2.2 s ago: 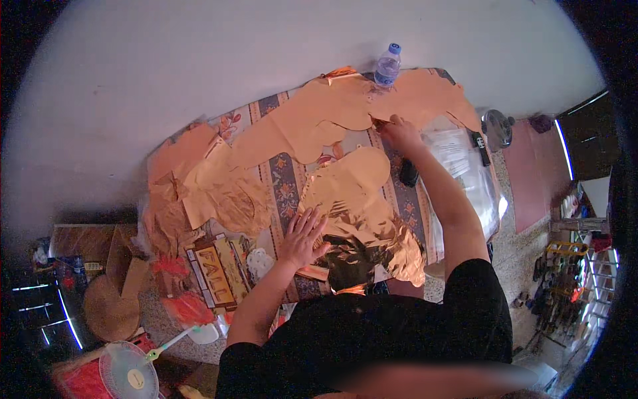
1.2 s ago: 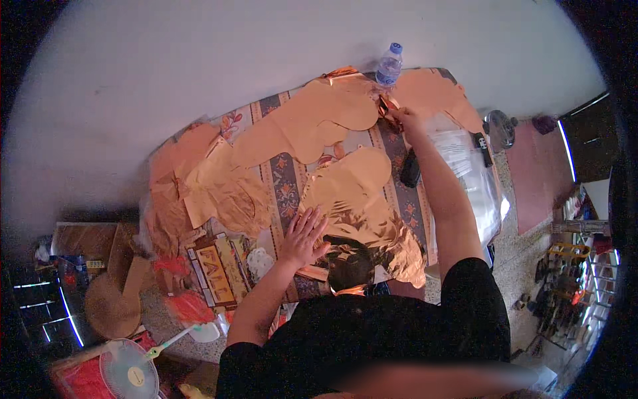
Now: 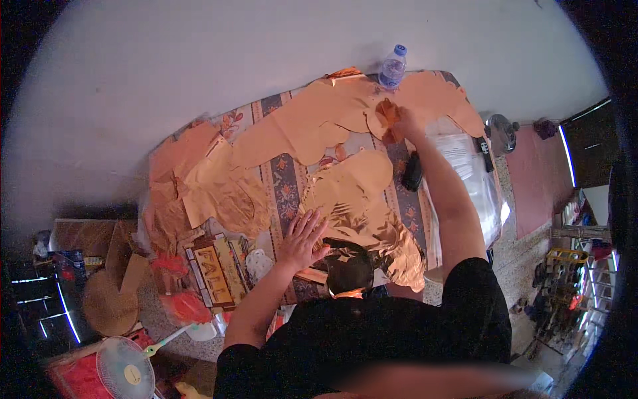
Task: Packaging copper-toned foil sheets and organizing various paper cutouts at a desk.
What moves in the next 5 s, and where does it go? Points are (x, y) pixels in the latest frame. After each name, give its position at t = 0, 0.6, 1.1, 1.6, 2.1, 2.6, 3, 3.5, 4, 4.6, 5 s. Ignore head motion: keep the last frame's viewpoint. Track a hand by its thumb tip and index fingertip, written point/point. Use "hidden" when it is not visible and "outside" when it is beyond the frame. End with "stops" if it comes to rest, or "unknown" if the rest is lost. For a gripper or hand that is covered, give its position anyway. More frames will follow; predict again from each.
copper foil cutout sheet: (415, 103) (459, 84) (416, 86) (350, 210) (362, 218) (363, 214) (361, 215) (352, 222) stops
left hand: (328, 246)/(325, 219) (328, 244)/(326, 218) (325, 243)/(324, 216) (316, 244)/(313, 222) (327, 241)/(323, 216) (328, 240)/(323, 215) (328, 243)/(323, 213) (302, 292)/(303, 280) (320, 271)/(323, 260) (324, 266)/(325, 254) (321, 256)/(319, 239)
right hand: (395, 102)/(400, 101) (488, 44)/(490, 44) (431, 84)/(426, 63) (348, 281)/(338, 274) (366, 276)/(353, 263) (336, 247)/(334, 218) (335, 249)/(334, 217) (337, 246)/(335, 216) (337, 245)/(335, 215) (331, 248)/(333, 218) (330, 249)/(332, 219)

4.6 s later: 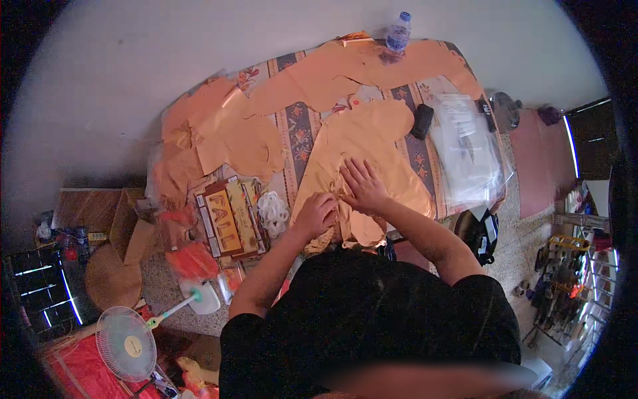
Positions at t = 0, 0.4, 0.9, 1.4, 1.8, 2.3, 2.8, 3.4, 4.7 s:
left hand: (335, 213)/(336, 201) (331, 204)/(330, 186) (332, 205)/(330, 187) (334, 215)/(335, 193) (336, 220)/(337, 199) (337, 221)/(336, 198) (338, 221)/(336, 198) (337, 221)/(337, 197) (298, 260)/(302, 254)
right hand: (342, 196)/(344, 166) (341, 197)/(342, 167) (340, 197)/(342, 168) (341, 197)/(342, 167) (341, 199)/(342, 167) (351, 229)/(344, 201) (379, 252)/(358, 248) (352, 215)/(349, 188) (350, 215)/(348, 189)

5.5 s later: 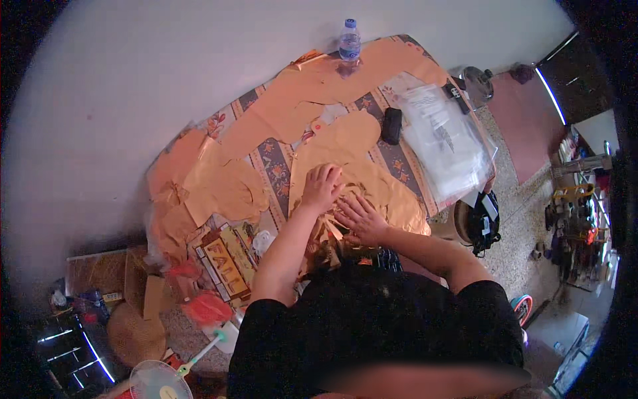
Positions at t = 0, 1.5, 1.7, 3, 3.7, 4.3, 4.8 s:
copper foil cutout sheet: (351, 182) (349, 183) (351, 183) (350, 180) (339, 179) (344, 175) (332, 183)
left hand: (341, 185)/(340, 169) (340, 187)/(344, 167) (340, 187)/(344, 167) (345, 174)/(345, 154) (347, 174)/(344, 153) (349, 174)/(344, 152) (340, 177)/(340, 163)
right hand: (345, 238)/(335, 212) (362, 210)/(357, 186) (350, 231)/(346, 204) (397, 192)/(400, 183) (355, 233)/(341, 204) (363, 160)/(363, 138) (334, 205)/(322, 182)

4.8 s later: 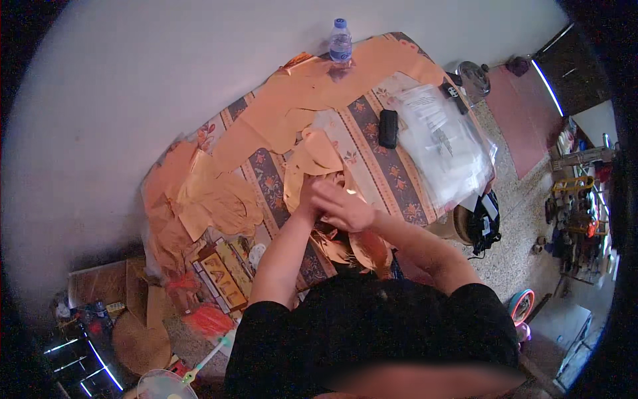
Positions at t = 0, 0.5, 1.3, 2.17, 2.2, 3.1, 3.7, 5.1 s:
copper foil cutout sheet: (327, 192) (325, 193) (329, 197) (335, 202) (335, 202) (337, 198) (335, 197) (330, 202)
right hand: (329, 216)/(316, 193) (332, 213)/(326, 188) (338, 215)/(339, 184) (374, 249)/(369, 241) (374, 246)/(370, 239) (377, 235)/(384, 239) (351, 197)/(349, 173) (343, 209)/(342, 181)

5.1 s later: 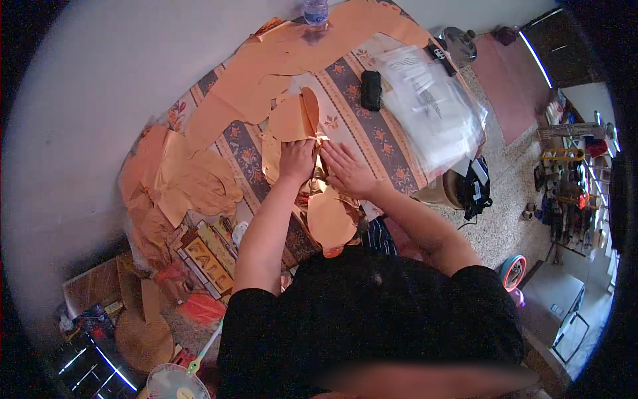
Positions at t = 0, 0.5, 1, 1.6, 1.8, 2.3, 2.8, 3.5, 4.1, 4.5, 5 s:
left hand: (317, 148)/(312, 138) (318, 147)/(313, 138) (278, 123)/(276, 116) (309, 135)/(309, 119) (312, 131)/(312, 113) (312, 135)/(310, 113) (313, 134)/(311, 113) (308, 194)/(309, 178) (269, 219)/(271, 212) (291, 227)/(294, 219) (302, 231)/(302, 217)

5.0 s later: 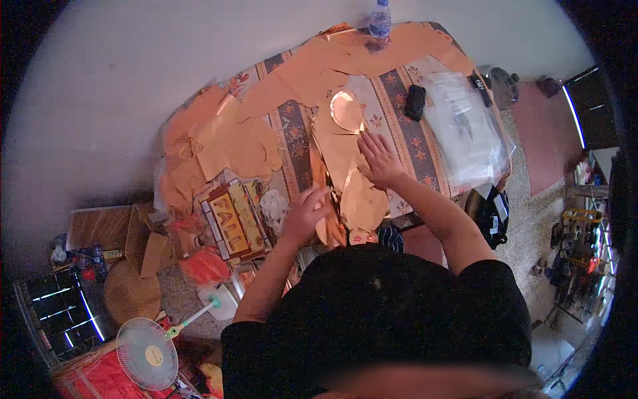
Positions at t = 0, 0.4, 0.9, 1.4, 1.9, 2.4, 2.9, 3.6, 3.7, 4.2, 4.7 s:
left hand: (327, 214)/(330, 200) (363, 203)/(371, 192) (339, 175)/(334, 150) (342, 183)/(335, 150) (340, 191)/(339, 170) (345, 193)/(340, 169) (333, 163)/(330, 147) (310, 135)/(305, 124) (317, 146)/(314, 134) (329, 161)/(326, 144) (310, 148)/(308, 138)

